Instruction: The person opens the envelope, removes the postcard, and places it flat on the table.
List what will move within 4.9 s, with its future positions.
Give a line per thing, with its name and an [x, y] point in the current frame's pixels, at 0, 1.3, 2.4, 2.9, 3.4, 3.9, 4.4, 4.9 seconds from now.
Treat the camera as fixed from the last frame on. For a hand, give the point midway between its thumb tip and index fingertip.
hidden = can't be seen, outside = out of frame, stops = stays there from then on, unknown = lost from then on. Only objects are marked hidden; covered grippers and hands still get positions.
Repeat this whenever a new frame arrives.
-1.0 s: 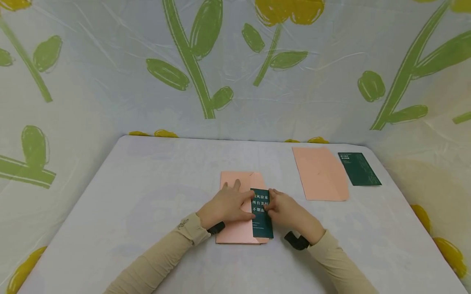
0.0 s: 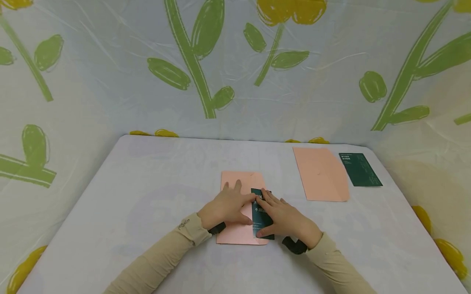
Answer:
pink envelope: [241, 207] [241, 208] [242, 218] [250, 233] [259, 244] [260, 244] [272, 249] [297, 255]
dark green postcard: hidden [272, 213] [281, 227] [298, 243] [321, 252] [324, 252] [336, 254] [366, 254]
left hand: [256, 210] [251, 209] [252, 221] [258, 237] [268, 250] [250, 253] [259, 267] [287, 276]

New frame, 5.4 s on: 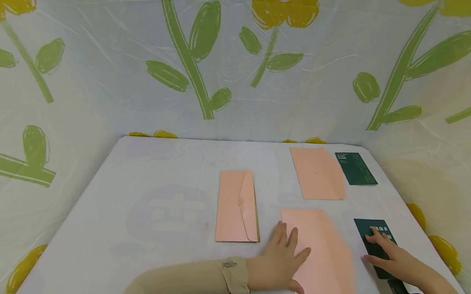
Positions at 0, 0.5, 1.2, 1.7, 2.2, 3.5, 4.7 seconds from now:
pink envelope: [316, 253] [334, 252] [344, 250] stops
dark green postcard: [381, 248] [388, 245] [394, 243] [398, 243] [397, 243] [397, 244] hidden
left hand: [311, 274] [330, 274] [342, 273] [342, 273] [342, 272] [342, 273] [255, 210]
right hand: [368, 244] [378, 240] [384, 237] [387, 239] [389, 242] [388, 238] [325, 179]

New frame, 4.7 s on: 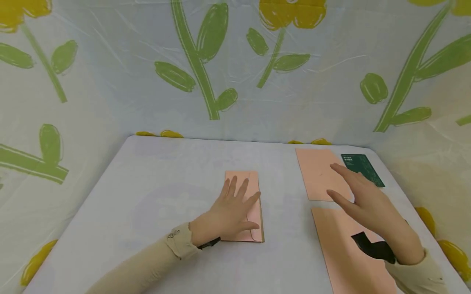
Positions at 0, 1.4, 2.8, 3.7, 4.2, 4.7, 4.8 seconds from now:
left hand: [260, 210] [245, 218] stops
right hand: [332, 180] [252, 216] [250, 217] [255, 212] [264, 206] [267, 210] unknown

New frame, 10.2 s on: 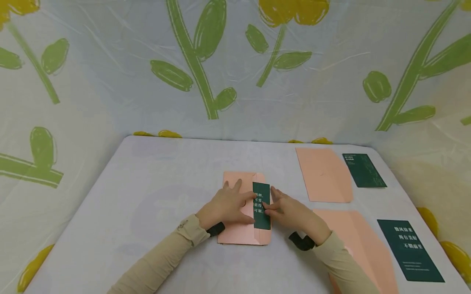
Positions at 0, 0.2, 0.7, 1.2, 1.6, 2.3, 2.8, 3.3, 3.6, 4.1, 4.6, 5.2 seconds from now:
pink envelope: [244, 207] [244, 208] [243, 208] [244, 208] [244, 208] [244, 208] [244, 208] [244, 208] [241, 208] [230, 208] [216, 205] [198, 198]
dark green postcard: [260, 206] [260, 206] [260, 206] [263, 207] [266, 206] [268, 205] [272, 205] [276, 206] [281, 206] [283, 206] [284, 200] [282, 182]
left hand: [256, 209] [256, 210] [254, 212] [251, 213] [251, 213] [252, 215] [252, 218] [251, 221] [247, 221] [235, 221] [224, 220] [206, 213]
right hand: [266, 210] [262, 208] [261, 209] [269, 207] [264, 207] [265, 212] [269, 210] [271, 210] [275, 211] [277, 211] [278, 204] [276, 186]

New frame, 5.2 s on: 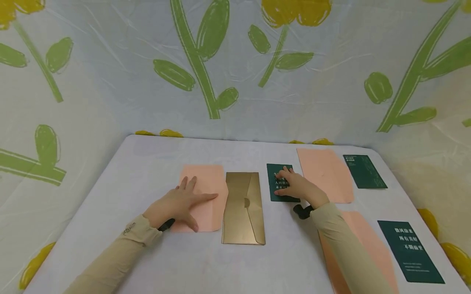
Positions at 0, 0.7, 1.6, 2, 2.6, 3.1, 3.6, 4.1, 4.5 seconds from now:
pink envelope: [199, 198] [182, 189] [182, 188] [179, 187] [173, 184] [157, 177] stops
dark green postcard: [283, 182] [274, 166] [270, 159] [261, 157] [239, 154] [216, 159] [203, 166] [198, 167] [203, 165]
left hand: [207, 212] [184, 203] [193, 204] [189, 202] [181, 199] [166, 192] stops
right hand: [276, 186] [269, 168] [269, 170] [260, 165] [233, 162] [211, 168] [197, 178] [195, 183] [202, 182]

